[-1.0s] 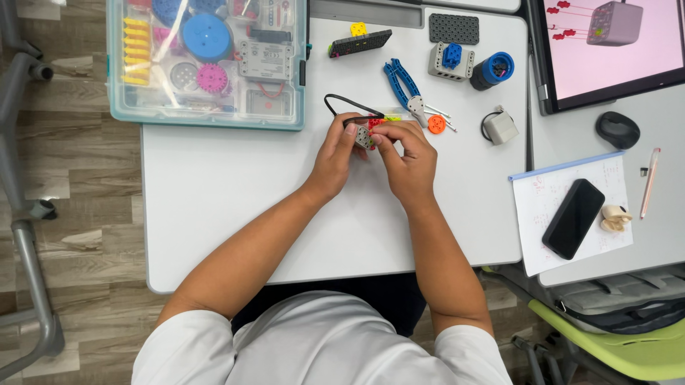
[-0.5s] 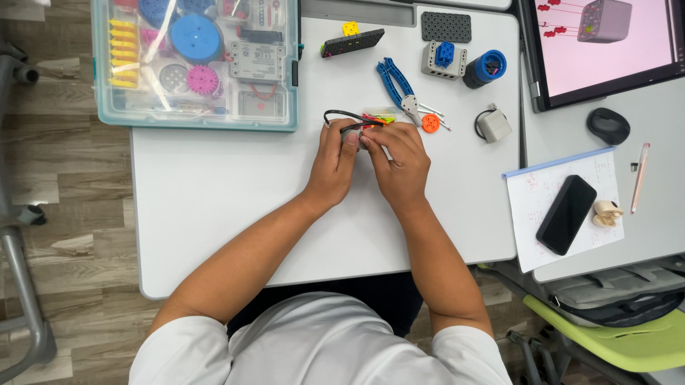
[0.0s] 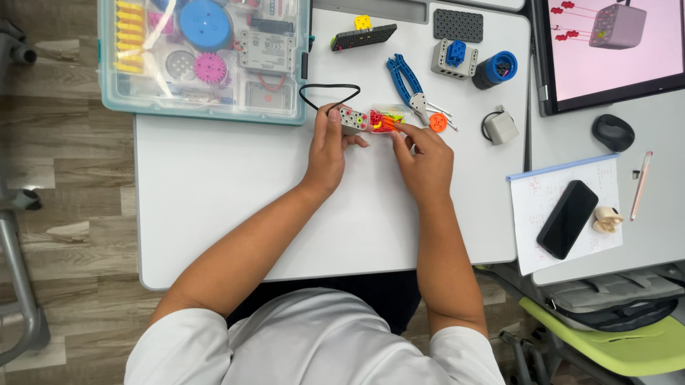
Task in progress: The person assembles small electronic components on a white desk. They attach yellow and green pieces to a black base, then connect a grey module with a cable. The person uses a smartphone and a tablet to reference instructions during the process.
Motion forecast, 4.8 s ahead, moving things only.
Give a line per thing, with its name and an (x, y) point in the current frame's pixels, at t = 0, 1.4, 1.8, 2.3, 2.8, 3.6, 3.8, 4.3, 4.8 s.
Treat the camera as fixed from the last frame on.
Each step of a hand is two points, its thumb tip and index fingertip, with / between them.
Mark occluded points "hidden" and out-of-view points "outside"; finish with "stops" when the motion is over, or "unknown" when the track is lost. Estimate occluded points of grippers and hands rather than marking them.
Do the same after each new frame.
grey motor module with black cable: (352, 119) (364, 129) (365, 130) (364, 135) (365, 128) (351, 131) (351, 130) (347, 124) (345, 123)
left hand: (331, 111)/(349, 109) (360, 126)/(367, 117) (360, 127)/(371, 118) (363, 125)/(375, 116) (345, 120)/(361, 117) (332, 112)/(353, 120) (344, 118)/(350, 116) (352, 130)/(345, 110) (352, 127)/(347, 110)
right hand: (394, 134)/(399, 125) (370, 132)/(376, 130) (370, 133)/(377, 131) (377, 130)/(385, 132) (393, 135)/(402, 129) (610, 84)/(655, 65) (577, 116)/(600, 105) (503, 125)/(504, 118) (442, 123)/(444, 116)

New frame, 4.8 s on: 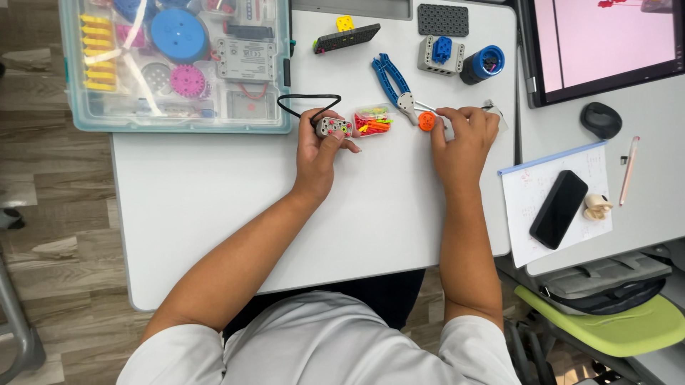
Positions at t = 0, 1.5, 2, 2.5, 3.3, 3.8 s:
grey motor module with black cable: (333, 127) (359, 142) (357, 143) (362, 146) (491, 192) (489, 179)
thin metal shaft: (440, 117) (384, 145) (376, 141) hidden hidden (467, 181)
left hand: (340, 131)/(334, 114) (368, 156)/(356, 123) (367, 157)/(355, 125) (351, 152)/(362, 120) (368, 157)/(369, 137) (369, 158)/(370, 145)
right hand: (431, 121)/(433, 114) (379, 145)/(382, 140) (377, 145)/(379, 138) (362, 161)/(370, 139) (484, 193)/(500, 185) (510, 180)/(511, 169)

